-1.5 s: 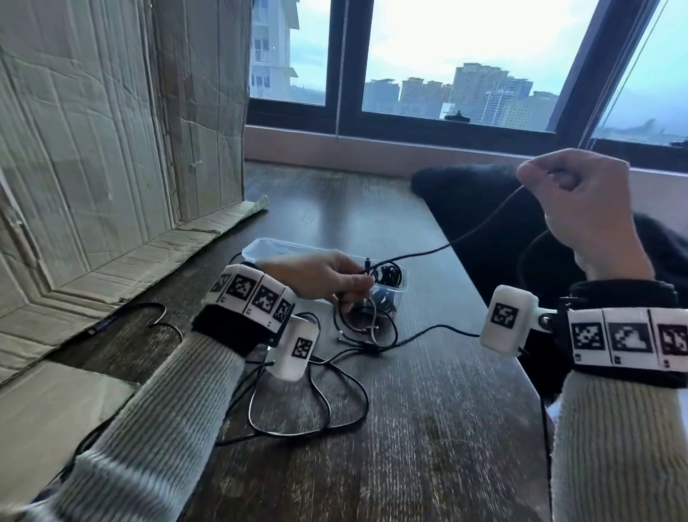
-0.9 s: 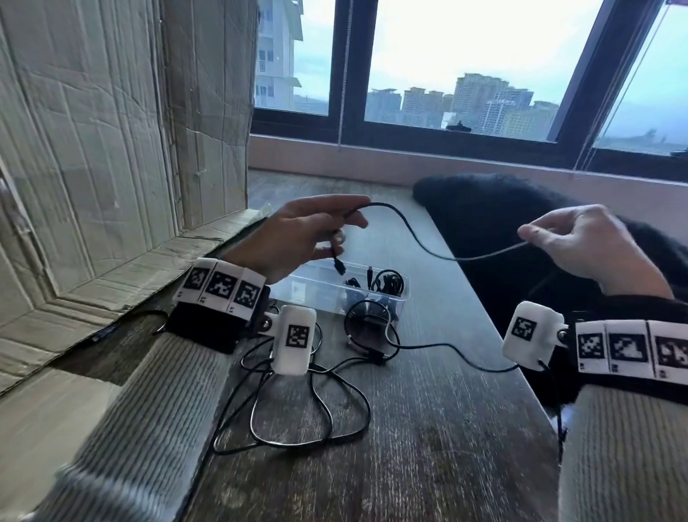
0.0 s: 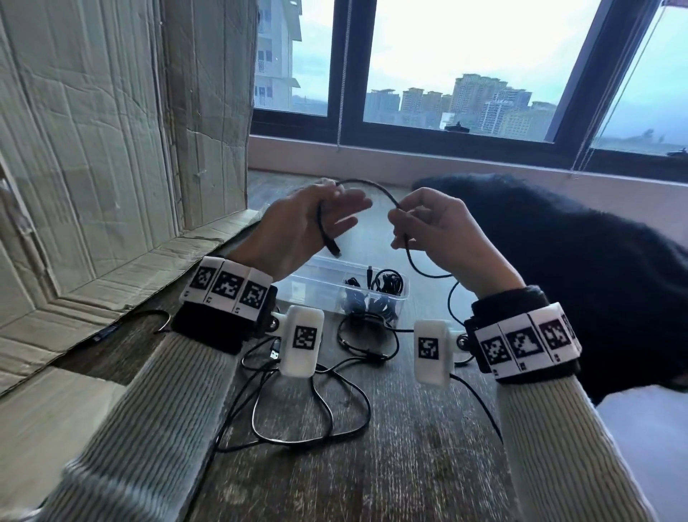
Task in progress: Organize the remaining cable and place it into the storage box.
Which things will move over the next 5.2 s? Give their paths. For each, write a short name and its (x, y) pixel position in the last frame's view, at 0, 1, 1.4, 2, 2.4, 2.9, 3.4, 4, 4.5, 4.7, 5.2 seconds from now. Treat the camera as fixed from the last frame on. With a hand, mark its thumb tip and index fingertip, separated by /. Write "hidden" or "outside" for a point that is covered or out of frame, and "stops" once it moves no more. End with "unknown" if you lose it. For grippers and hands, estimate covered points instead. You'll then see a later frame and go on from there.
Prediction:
black cable: (411, 256) (371, 240) (362, 197) (323, 213) (343, 250) (347, 209) (313, 219) (347, 257) (321, 228) (319, 221) (303, 206)
left hand: (337, 185)/(342, 198) (364, 214)/(379, 263) (347, 198)/(365, 223) (283, 171)/(314, 176) (336, 197)/(335, 219) (352, 208)/(363, 233) (294, 187)/(322, 192) (352, 217)/(355, 277) (312, 196)/(336, 218) (298, 191)/(326, 204) (329, 196)/(327, 203)
right hand: (387, 213)/(393, 219) (368, 242)/(384, 233) (393, 218)/(391, 224) (345, 251)/(330, 251) (365, 244)/(357, 248) (393, 210)/(384, 212) (343, 244)/(339, 264) (354, 246)/(360, 239) (367, 227)/(374, 234) (344, 251)/(347, 254) (338, 225)/(333, 230)

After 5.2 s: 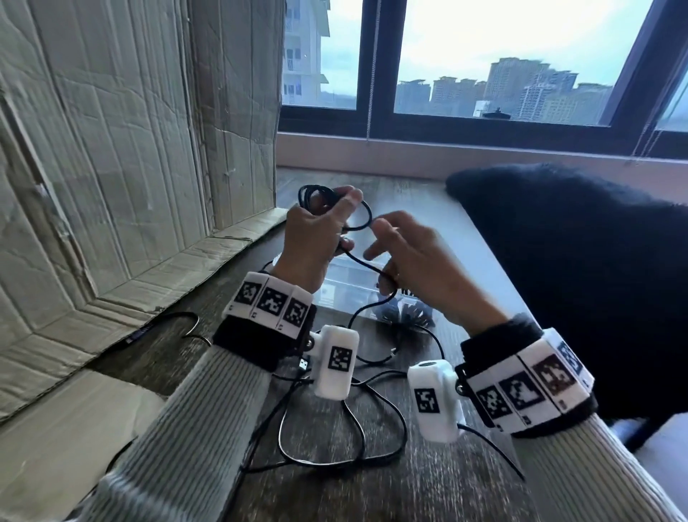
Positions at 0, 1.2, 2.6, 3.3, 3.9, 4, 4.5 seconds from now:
black cable: (331, 205) (358, 210) (385, 225) (402, 225) (407, 232) (400, 230) (399, 238)
left hand: (360, 193)/(358, 201) (371, 196)/(387, 190) (371, 182)/(383, 201) (406, 180)/(411, 224) (400, 211)/(399, 223) (398, 215)/(402, 230) (373, 166)/(397, 228)
right hand: (370, 225)/(365, 231) (383, 210)/(377, 238) (398, 205)/(393, 210) (403, 196)/(413, 211) (416, 195)/(417, 205) (409, 197)/(415, 205) (401, 207)/(413, 221)

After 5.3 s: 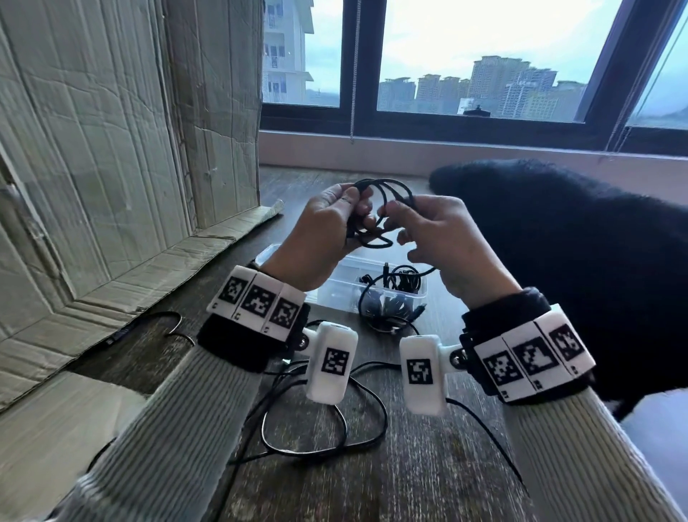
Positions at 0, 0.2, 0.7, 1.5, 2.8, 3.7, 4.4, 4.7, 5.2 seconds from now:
black cable: (378, 213) (379, 216) (406, 253) (350, 213) (324, 258) (364, 224) (313, 243) (331, 265) (361, 231)
left hand: (357, 192)/(375, 194) (361, 186)/(378, 194) (296, 165)/(318, 179) (326, 188)/(342, 179) (282, 158)/(313, 191) (379, 226)/(399, 244) (291, 174)/(294, 164) (308, 178)/(321, 211) (389, 238)/(390, 261)
right hand: (389, 204)/(382, 217) (404, 183)/(401, 210) (501, 218)/(499, 230) (366, 213)/(350, 224) (369, 276)/(343, 263) (393, 215)/(402, 219) (339, 289)/(348, 306) (368, 271)/(362, 279) (395, 204)/(419, 219)

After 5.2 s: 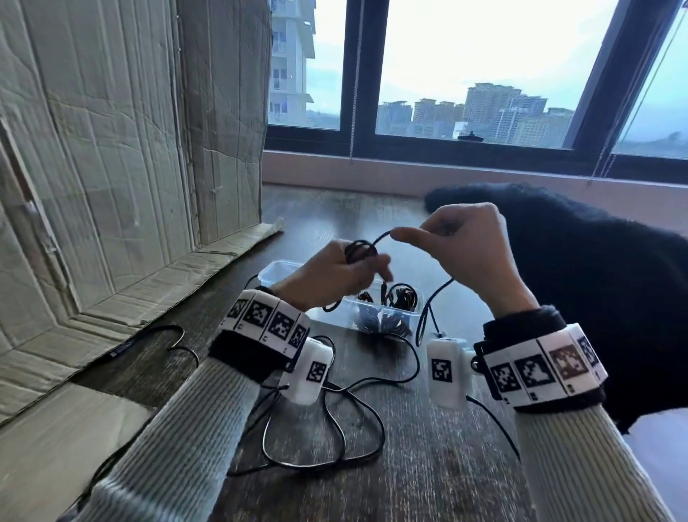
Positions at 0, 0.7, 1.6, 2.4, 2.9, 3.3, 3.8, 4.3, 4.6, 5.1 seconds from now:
black cable: (361, 251) (305, 256) (324, 247) (325, 250) (327, 275) (374, 273) (339, 247) (314, 243) (306, 280) (376, 284)
left hand: (387, 258)/(388, 280) (288, 203)/(296, 207) (306, 191)/(323, 196) (316, 200)/(318, 193) (309, 213)/(315, 208) (377, 228)/(392, 286) (336, 203)/(354, 226) (297, 199)/(311, 206) (291, 202)/(293, 209) (357, 216)/(418, 238)
right hand: (393, 227)/(416, 241) (340, 287)/(327, 273) (328, 260)/(333, 269) (334, 264)/(337, 276) (354, 311)/(366, 333) (380, 258)/(378, 265) (379, 237)/(371, 230) (353, 274)/(341, 273) (348, 283)/(340, 293) (378, 262)/(383, 255)

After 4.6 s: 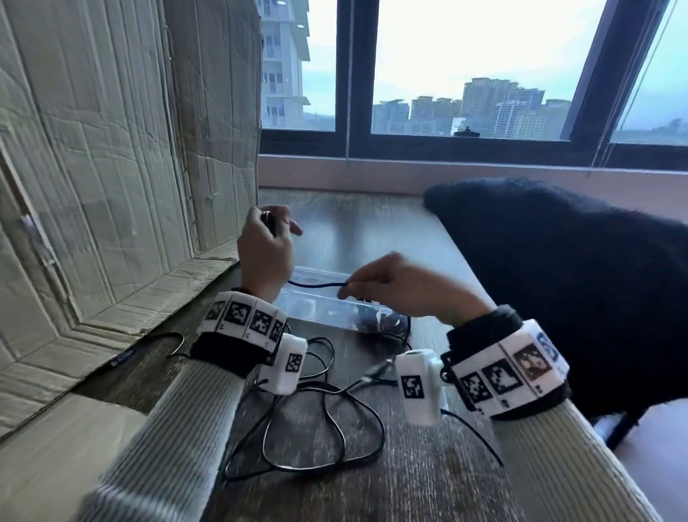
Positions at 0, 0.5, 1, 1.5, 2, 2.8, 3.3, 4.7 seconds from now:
black cable: (301, 283) (371, 284) (356, 284) (359, 276) (365, 267) (377, 239) (377, 261) (351, 233)
left hand: (284, 206)/(287, 213) (347, 217)/(411, 236) (344, 210)/(402, 260) (391, 283)/(381, 272) (382, 282)/(373, 260) (388, 266)/(355, 210) (361, 262)/(359, 258) (350, 247)/(344, 259)
right hand: (343, 285)/(335, 294) (372, 262)/(377, 254) (354, 261)/(345, 257) (357, 249)/(353, 254) (369, 252)/(360, 243) (388, 219)/(379, 226) (404, 245)/(395, 254) (371, 264)/(357, 261)

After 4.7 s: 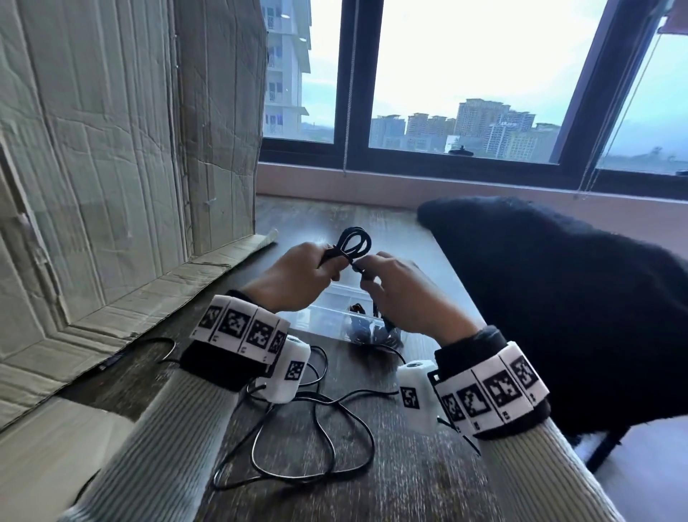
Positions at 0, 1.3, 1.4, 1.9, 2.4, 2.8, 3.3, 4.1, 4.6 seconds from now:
black cable: (349, 245) (356, 229) (354, 233) (373, 266) (361, 263) (336, 282) (347, 310) (342, 322) (347, 329)
black cable: (305, 430) (305, 430) (305, 430) (305, 430) (305, 430) (305, 430) (303, 422) (290, 420) (290, 423)
left hand: (348, 259)/(342, 271) (357, 240)/(363, 234) (353, 241)/(358, 241) (373, 283)/(377, 252) (270, 308)/(265, 278) (276, 299)/(269, 292) (277, 300)/(276, 302) (271, 275)/(260, 279) (272, 275)/(260, 277)
right hand: (368, 277)/(354, 273) (371, 244)/(354, 232) (357, 241)/(347, 244) (380, 252)/(377, 262) (355, 253)/(369, 256) (331, 278)/(344, 264) (346, 314)/(356, 300) (347, 301)/(352, 304) (359, 310)/(358, 302)

